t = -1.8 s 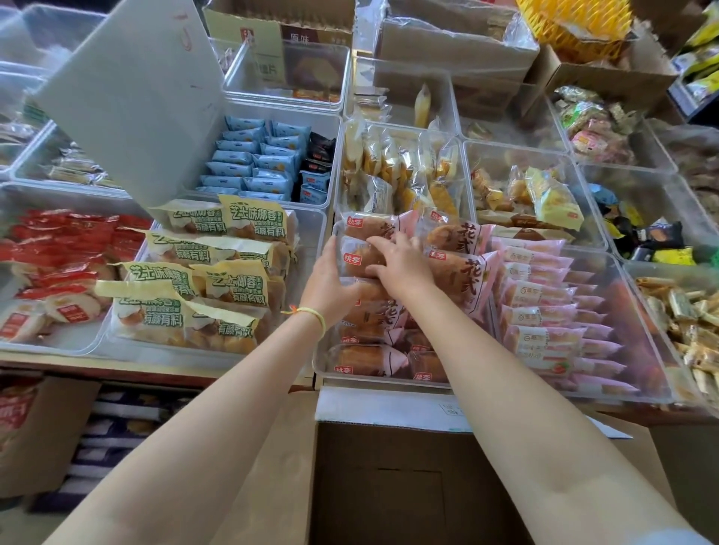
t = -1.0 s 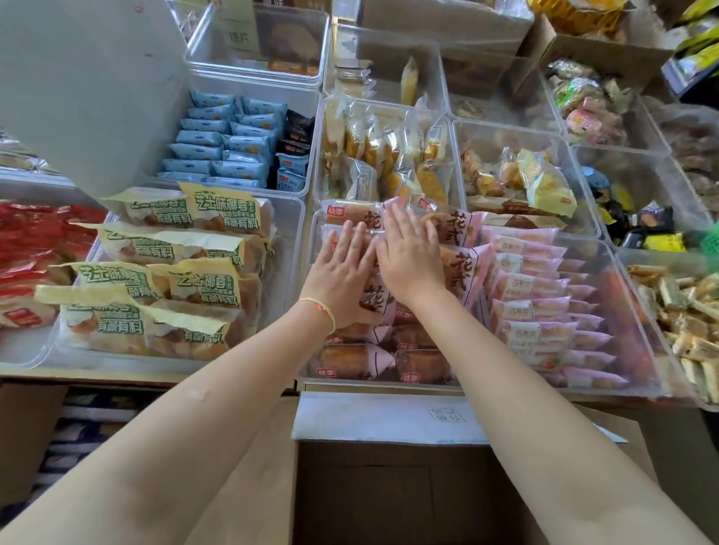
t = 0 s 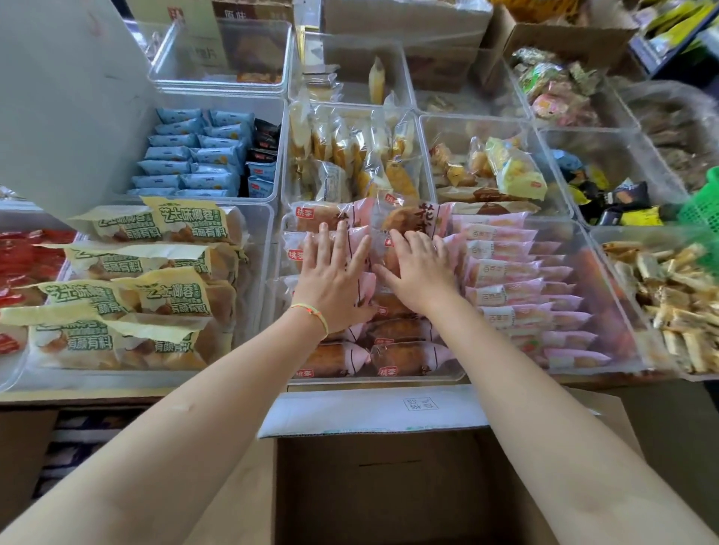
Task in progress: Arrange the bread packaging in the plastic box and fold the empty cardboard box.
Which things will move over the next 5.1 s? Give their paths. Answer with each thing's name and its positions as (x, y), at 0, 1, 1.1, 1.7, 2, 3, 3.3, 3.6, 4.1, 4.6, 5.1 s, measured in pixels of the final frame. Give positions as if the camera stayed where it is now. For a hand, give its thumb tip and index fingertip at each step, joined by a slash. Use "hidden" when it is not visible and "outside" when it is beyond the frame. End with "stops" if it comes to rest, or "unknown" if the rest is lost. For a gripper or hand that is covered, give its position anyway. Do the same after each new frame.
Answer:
pink-wrapped bread bun: (328, 289) (332, 286) (335, 288) (322, 293) (322, 293) hidden hidden (330, 273) (330, 273) (331, 280) (320, 283)
pink-wrapped bread bun: (421, 258) (425, 292) (421, 305) (307, 336) (313, 340) (334, 322) (337, 326) (339, 314) (338, 315) (336, 324) (323, 314)
pink-wrapped bread bun: (412, 218) (412, 218) (412, 218) (412, 218) (412, 218) (412, 218) (412, 218) (402, 224) (400, 237) (425, 292) (326, 333)
left hand: (383, 300)/(363, 229) (382, 297)/(369, 226) (367, 300)/(369, 229) (293, 341)/(289, 302) (308, 351)/(294, 285) (341, 344)/(323, 253) (342, 345)/(326, 253) (353, 338)/(350, 247) (351, 337)/(349, 249) (345, 348)/(351, 251) (264, 343)/(258, 314)
right hand: (377, 262)/(395, 230) (402, 315)/(419, 263) (410, 327)/(418, 279) (305, 356)/(298, 299) (309, 364)/(307, 284) (331, 336)/(338, 248) (319, 313)/(341, 245) (386, 233)/(409, 190) (381, 264)/(409, 224) (416, 333)/(429, 286) (319, 348)/(305, 314)

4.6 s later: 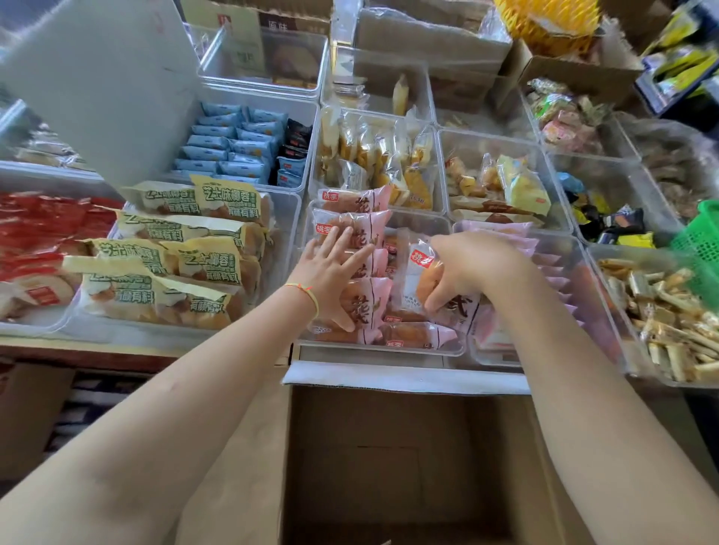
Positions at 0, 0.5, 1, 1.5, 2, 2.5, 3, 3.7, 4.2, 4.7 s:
pink-wrapped bread bun: (351, 261) (341, 262) (341, 262) (341, 262) (341, 262) (341, 262) (341, 262) (342, 261) (338, 258) (336, 258)
pink-wrapped bread bun: (353, 299) (342, 288) (342, 288) (341, 286) (340, 291) (336, 296) (339, 293) hidden hidden hidden
pink-wrapped bread bun: (433, 281) (339, 313) (335, 318) (330, 318) (328, 326) (335, 325) (342, 329) (348, 325) (351, 320) (351, 312)
left hand: (357, 324)/(370, 238) (286, 312)/(281, 287) (285, 306)/(292, 286) (288, 309)/(290, 297) (279, 306)/(295, 301) (338, 341)/(335, 282) (355, 344)/(345, 270) (383, 330)/(374, 264) (394, 325)/(383, 265) (390, 314)/(382, 258)
right hand: (425, 310)/(439, 270) (336, 319)/(326, 288) (324, 343)/(321, 298) (309, 342)/(314, 281) (297, 333)/(294, 294) (327, 338)/(343, 269) (342, 291)/(359, 266) (360, 261)/(359, 243) (361, 231)/(358, 201) (342, 225)/(333, 212)

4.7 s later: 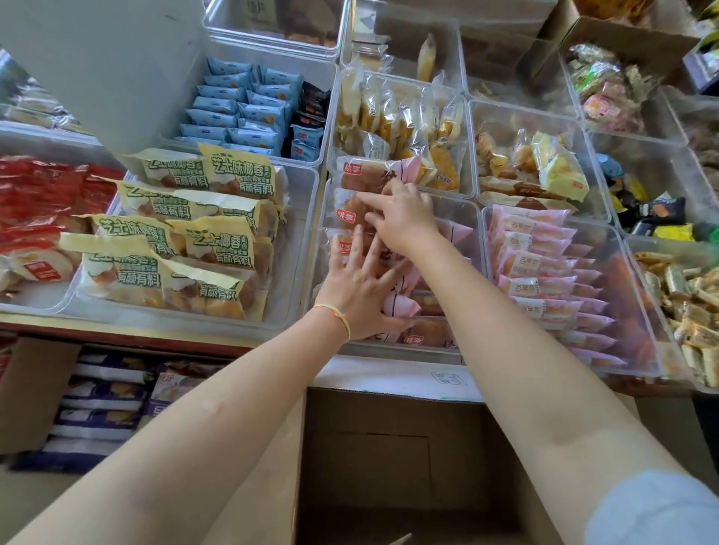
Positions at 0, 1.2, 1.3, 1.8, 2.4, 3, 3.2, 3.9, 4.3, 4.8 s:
pink-wrapped bread bun: (377, 172) (365, 181) (365, 180) (377, 179) stops
pink-wrapped bread bun: (366, 210) (370, 210) (370, 210) (370, 209) (367, 213) (363, 212) (366, 210) (377, 214) (386, 213) (376, 210)
left hand: (418, 310)/(410, 247) (402, 259)/(385, 218) (402, 258)/(386, 216) (403, 258)/(386, 209) (404, 257)/(390, 216) (404, 249)/(382, 202) (403, 253)/(387, 206) (337, 234)/(320, 211) (370, 232)/(384, 195) (386, 245)/(375, 206)
right hand: (367, 208)/(356, 192) (376, 186)/(367, 182) (380, 182)/(365, 159) (396, 204)/(398, 209) (378, 172)/(385, 140) (355, 191)/(354, 182) (389, 183)/(377, 176) (405, 233)/(403, 237) (397, 242)/(405, 250) (403, 234)/(405, 245)

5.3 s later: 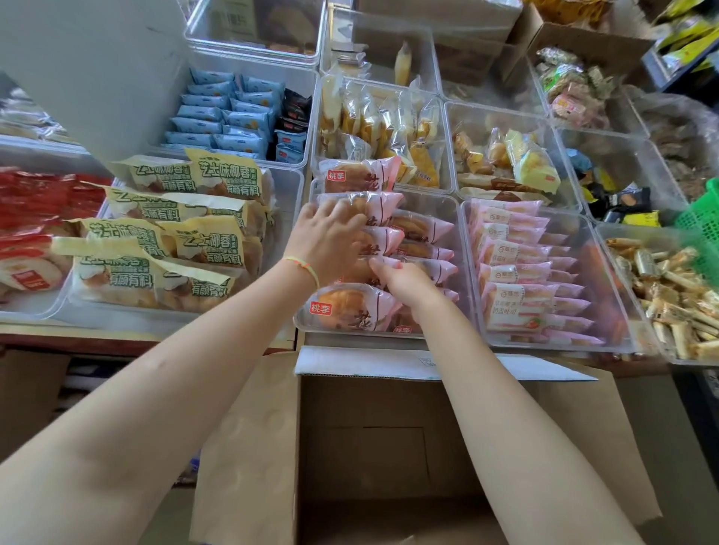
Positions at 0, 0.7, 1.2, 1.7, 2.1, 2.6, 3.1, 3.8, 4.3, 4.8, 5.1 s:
pink-wrapped bread bun: (352, 308) (356, 310) (366, 307) stops
left hand: (366, 242)/(364, 217) (384, 311)/(380, 249) (412, 272)/(391, 224) (404, 231)/(394, 190) (401, 232)/(395, 190) stops
right hand: (376, 256)/(382, 268) (376, 280)/(381, 284) (449, 254)/(443, 257) (439, 238)/(430, 233) (413, 229)/(409, 210) (428, 211)/(415, 196) (417, 237)/(406, 204) (447, 241)/(443, 230) (453, 257)/(445, 246) (442, 258)/(437, 243) (418, 286)/(399, 255)

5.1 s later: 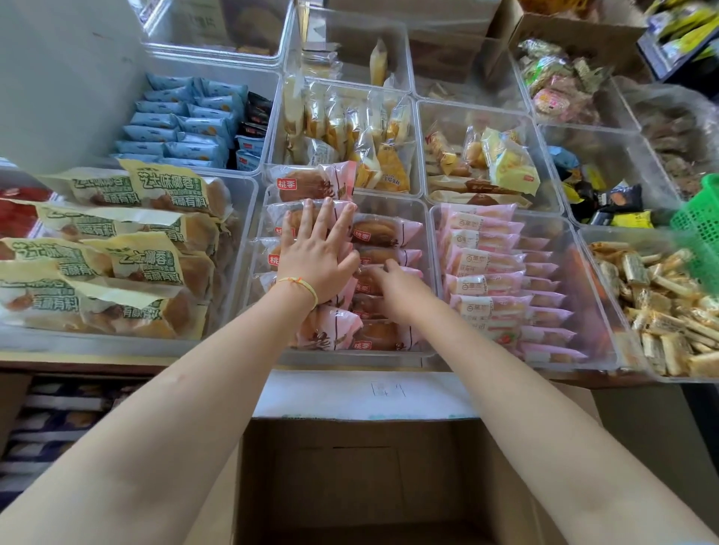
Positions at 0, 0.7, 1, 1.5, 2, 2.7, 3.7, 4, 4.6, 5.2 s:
pink-wrapped bread bun: (320, 328) (301, 322) (314, 330) (296, 325) (302, 328) (302, 328) (302, 328) (296, 327) stops
left hand: (352, 246)/(349, 201) (381, 300)/(363, 268) (310, 277)/(303, 242) (276, 293)/(264, 256) (305, 243)/(301, 203) (301, 247)/(298, 208) (294, 242)/(295, 203) (270, 299)/(258, 252) (265, 306)/(271, 271) (242, 284)/(247, 310)
right hand: (382, 299)/(361, 266) (395, 337)/(382, 314) (376, 266)/(371, 269) (300, 286)/(320, 246) (325, 227)/(340, 193) (315, 232)/(336, 196) (305, 221)/(311, 185) (320, 301)/(361, 255) (302, 306)/(342, 298) (327, 287)/(343, 291)

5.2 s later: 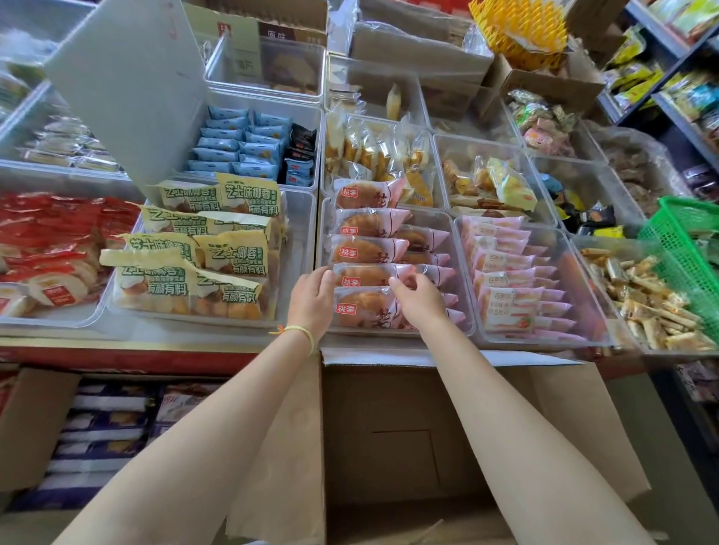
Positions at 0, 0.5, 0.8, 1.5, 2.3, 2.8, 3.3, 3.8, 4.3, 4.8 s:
left hand: (326, 272)/(335, 290) (329, 274)/(337, 274) (329, 274)/(332, 273) (369, 271)/(361, 239) (372, 256)/(359, 223) (371, 256)/(357, 221) (376, 245)/(366, 209) (380, 248)/(375, 215) (381, 245)/(379, 216) (359, 259)/(352, 231)
right hand: (393, 274)/(399, 281) (397, 281)/(390, 288) (402, 268)/(394, 293) (389, 263)/(392, 243) (396, 238)/(388, 214) (392, 238)/(384, 217) (382, 204)/(378, 178) (373, 208)/(369, 191) (344, 197)/(346, 192) (369, 259)/(370, 238)

